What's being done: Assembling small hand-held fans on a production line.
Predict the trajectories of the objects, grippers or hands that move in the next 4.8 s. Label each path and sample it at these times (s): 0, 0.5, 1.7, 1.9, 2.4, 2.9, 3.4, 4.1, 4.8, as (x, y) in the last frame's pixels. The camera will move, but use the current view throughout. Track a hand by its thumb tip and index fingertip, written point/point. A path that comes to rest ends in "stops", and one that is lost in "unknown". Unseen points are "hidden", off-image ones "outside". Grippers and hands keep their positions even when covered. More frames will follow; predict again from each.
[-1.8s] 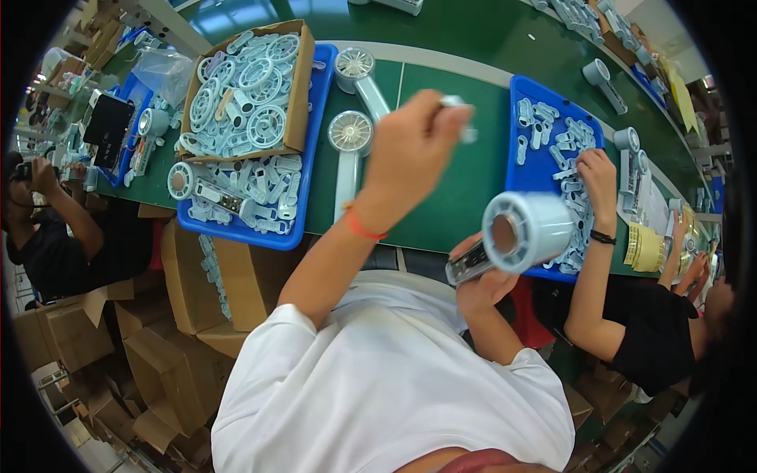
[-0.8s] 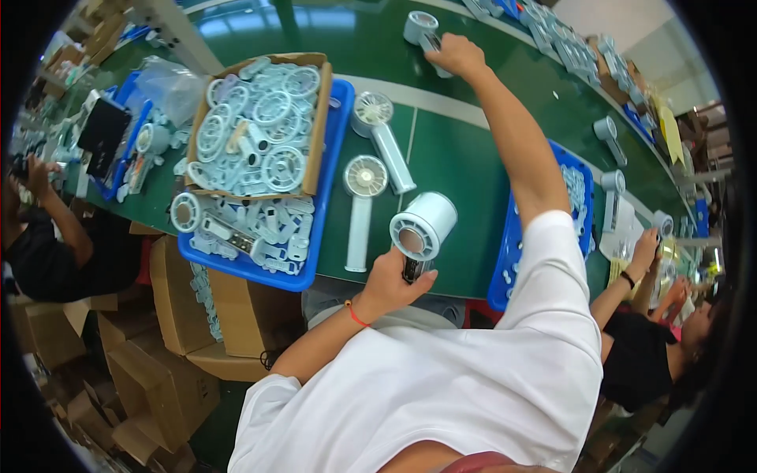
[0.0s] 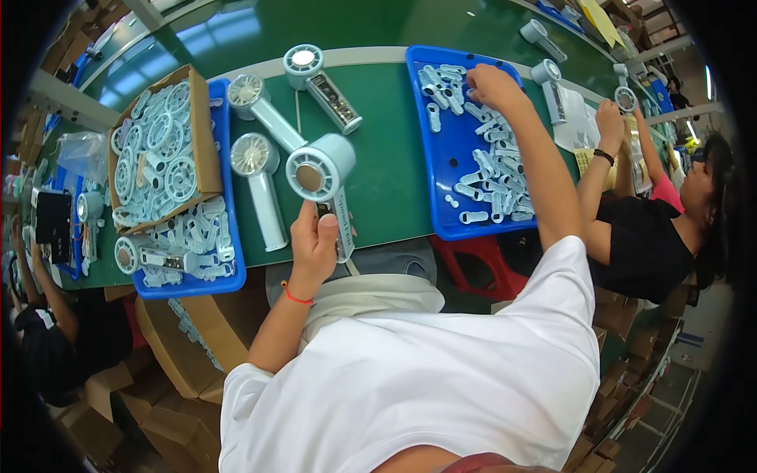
light blue hand-held fan: (328, 193) (311, 187) (342, 167) (344, 168) (356, 173) (431, 182) (336, 197) (321, 182) outside
small light blue handle cover: (472, 85) (379, 201) (359, 193) (358, 194) (360, 201) hidden hidden (345, 211) hidden
left hand: (329, 211)/(336, 192) (323, 205)/(318, 181) (364, 214)/(326, 166) (361, 215)/(327, 170) (366, 222)/(334, 169) (345, 233)/(344, 236) (341, 219)/(338, 181) (350, 217)/(287, 159) outside
right hand: (476, 93)/(474, 87) (387, 204)/(375, 189) (357, 196)/(364, 183) (356, 197)/(364, 188) (348, 198)/(342, 172) (365, 193)/(364, 172) (364, 219)/(351, 176) (358, 222)/(355, 169) (467, 142)/(466, 125)

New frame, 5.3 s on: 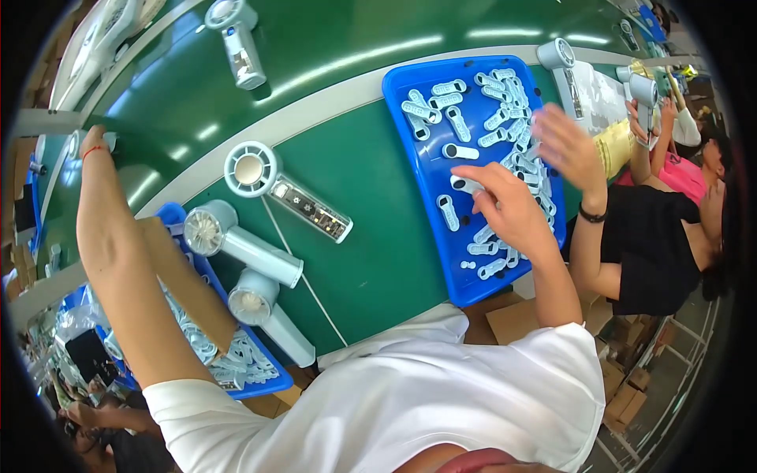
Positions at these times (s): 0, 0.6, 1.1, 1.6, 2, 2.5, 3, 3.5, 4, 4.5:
light blue hand-held fan: (78, 144) (205, 416) (306, 343) (335, 305) (354, 286) (356, 281) (356, 277) (362, 276) (364, 278) (461, 309)
small light blue handle cover: (466, 184) (329, 241) (389, 277) (372, 312) (384, 299) (384, 297) (382, 294) (384, 297) (379, 300) hidden
left hand: (100, 125)/(100, 134) (180, 410)/(127, 353) (345, 339)/(316, 306) (384, 330)/(329, 277) (397, 312)/(336, 274) (394, 308)/(335, 279) (389, 304)/(333, 275) (388, 306)/(338, 275) (388, 315)/(352, 271) (371, 319)/(368, 323)
right hand: (472, 198)/(459, 172) (356, 239)/(336, 232) (395, 275)/(384, 271) (381, 320)/(368, 299) (386, 309)/(382, 283) (384, 304)/(382, 280) (384, 303)/(382, 282) (385, 303)/(391, 289) (368, 324)/(358, 274) (375, 282)/(376, 281)

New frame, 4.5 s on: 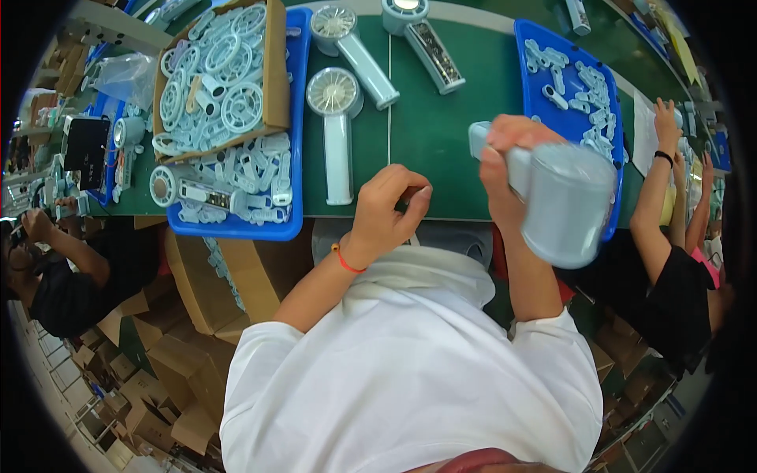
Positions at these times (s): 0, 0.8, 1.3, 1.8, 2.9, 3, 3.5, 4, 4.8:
light blue hand-held fan: (546, 187) (436, 175) (439, 175) (434, 175) (438, 179) (439, 179) (440, 176) (451, 132) (440, 135)
left hand: (428, 198)/(425, 199) (433, 195)/(442, 161) (435, 199)/(443, 163) (439, 194)/(447, 163) (434, 199)/(445, 166) (433, 197)/(446, 167) (426, 182)/(437, 168) (439, 172)/(419, 133) (452, 203)/(431, 132)
right hand: (459, 150)/(463, 144) (458, 200)/(455, 160) (461, 199)/(453, 162) (458, 201)/(461, 165) (460, 204)/(456, 164) (459, 205)/(454, 166) (461, 204)/(456, 166) (454, 189)/(478, 137) (452, 173)/(456, 126)

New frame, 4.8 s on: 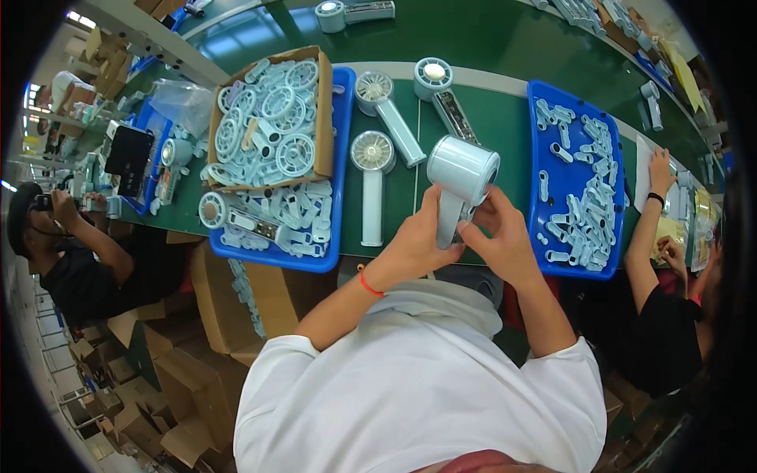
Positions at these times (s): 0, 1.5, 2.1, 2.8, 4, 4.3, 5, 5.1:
light blue hand-held fan: (458, 189) (440, 168) (450, 175) (453, 201) (459, 194) (462, 195) (455, 168) (451, 171)
light blue hand-held fan: (352, 14) (352, 14) (352, 14) (454, 20) (483, 106) stops
small light blue handle cover: (465, 219) hidden hidden hidden hidden hidden (456, 196) (453, 199)
left hand: (466, 248)/(451, 186) (466, 223)/(439, 173) (466, 221)/(440, 177) (467, 237)/(437, 194) (444, 206)/(440, 195) (446, 215)/(441, 208) (453, 229)/(429, 179) (454, 228)/(429, 181)
right hand: (466, 223)/(472, 182) (449, 190)/(458, 171) (449, 205)/(473, 190) (472, 30)/(461, 10) (475, 201)/(458, 178) (484, 195)/(468, 173) (457, 206)/(458, 167) (460, 206)/(457, 167)

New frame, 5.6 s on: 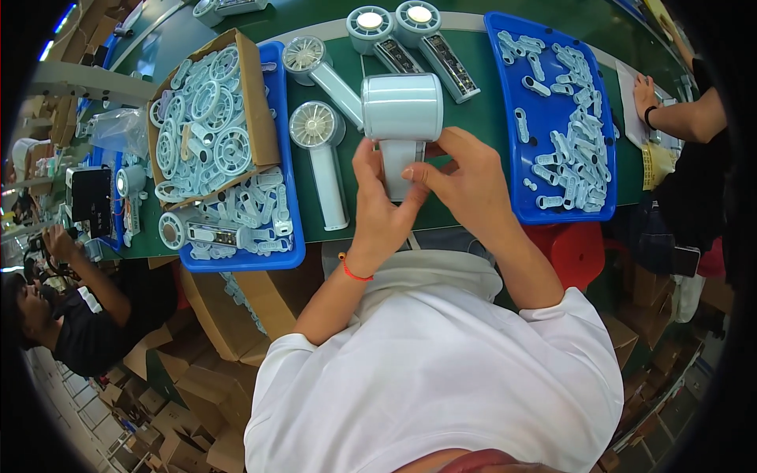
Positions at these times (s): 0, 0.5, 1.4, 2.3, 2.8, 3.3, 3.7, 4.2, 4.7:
light blue hand-held fan: (402, 130) (395, 142) (402, 129) (440, 145) (530, 183) (433, 137) (416, 181) (410, 185) (411, 187)
small light blue handle cover: (421, 166) (420, 173) (423, 160) (447, 174) hidden hidden hidden hidden hidden
left hand: (424, 179)/(376, 134) (428, 193)/(401, 148) (433, 190)/(400, 139) (444, 199)/(425, 155) (411, 189)/(410, 182) (426, 261)/(428, 262) (422, 210)/(429, 167) (414, 207)/(422, 172) (411, 209)/(424, 171)
right hand: (408, 174)/(420, 137) (415, 182)/(428, 154) (428, 166)/(428, 143) (420, 178)/(422, 136) (434, 160)/(444, 144) (414, 168)/(425, 141) (438, 213)/(431, 172) (439, 208)/(433, 170) (440, 207)/(436, 170)

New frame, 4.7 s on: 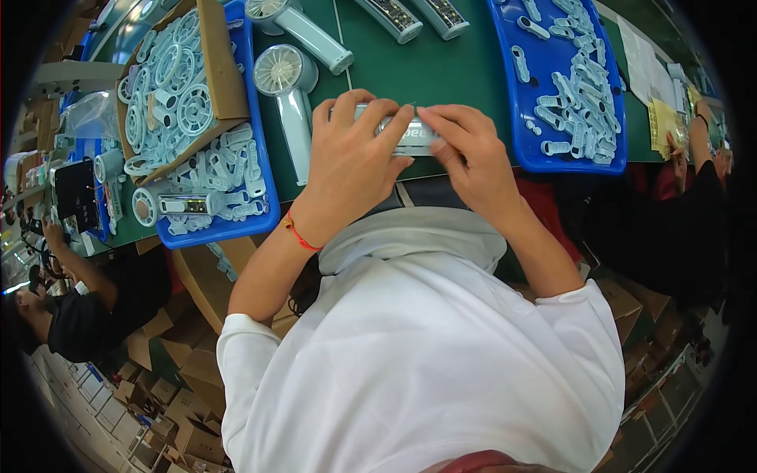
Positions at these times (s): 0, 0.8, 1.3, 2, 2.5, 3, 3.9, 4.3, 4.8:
light blue hand-held fan: (396, 132) (388, 128) (376, 114) (389, 95) (429, 87) (415, 89) (408, 85) (385, 81) (348, 118)
small light blue handle cover: hidden hidden hidden (394, 126) (434, 133) (424, 133) (425, 120) (405, 110) (411, 130)
left hand: (398, 158)/(409, 112) (405, 153)/(389, 103) (409, 143)/(405, 114) (421, 134)/(407, 88) (434, 133)/(419, 87) (390, 133)/(402, 98) (431, 141)/(376, 85) (427, 135)/(362, 89) (425, 155)/(404, 119)
right hand: (431, 155)/(424, 112) (424, 160)/(418, 103) outside outside (460, 118)/(456, 70) (453, 107)/(433, 72) (426, 126)/(409, 74) (410, 120)/(402, 77) (394, 149)/(396, 96)

